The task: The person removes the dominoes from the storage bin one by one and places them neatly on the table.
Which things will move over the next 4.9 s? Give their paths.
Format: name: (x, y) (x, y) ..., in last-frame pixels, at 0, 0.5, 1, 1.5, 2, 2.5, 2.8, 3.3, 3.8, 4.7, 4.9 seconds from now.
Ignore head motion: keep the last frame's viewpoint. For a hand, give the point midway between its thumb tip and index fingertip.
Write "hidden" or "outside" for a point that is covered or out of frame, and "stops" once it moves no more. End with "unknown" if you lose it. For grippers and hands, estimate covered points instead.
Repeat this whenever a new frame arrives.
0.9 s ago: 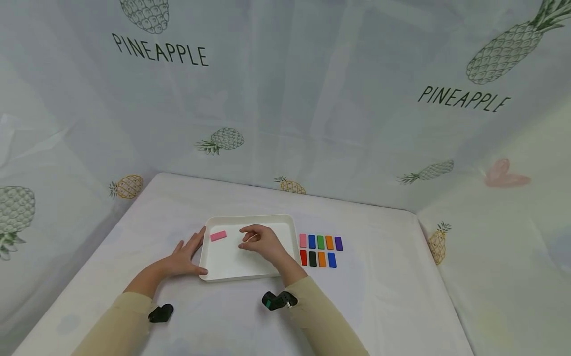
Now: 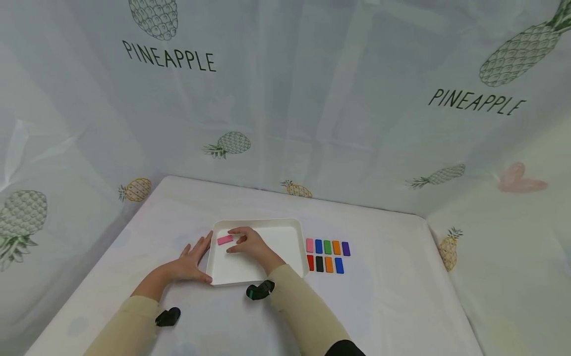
pink domino: (225, 239) (225, 240) (224, 242) (223, 243) (225, 241) (227, 242) (230, 244) (237, 253) (253, 259) (290, 264) (301, 266)
right hand: (226, 245) (225, 245) (224, 246) (221, 246) (223, 245) (225, 245) (228, 249) (235, 258) (252, 263) (289, 270) (301, 271)

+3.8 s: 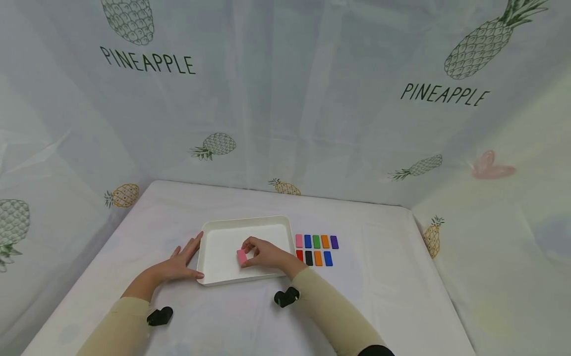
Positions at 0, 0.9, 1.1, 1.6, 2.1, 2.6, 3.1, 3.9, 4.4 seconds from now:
pink domino: (242, 257) (277, 260) (288, 261) (320, 248) (333, 252) (337, 255) stops
right hand: (240, 261) (277, 265) (289, 265) (320, 253) (335, 256) (340, 259) stops

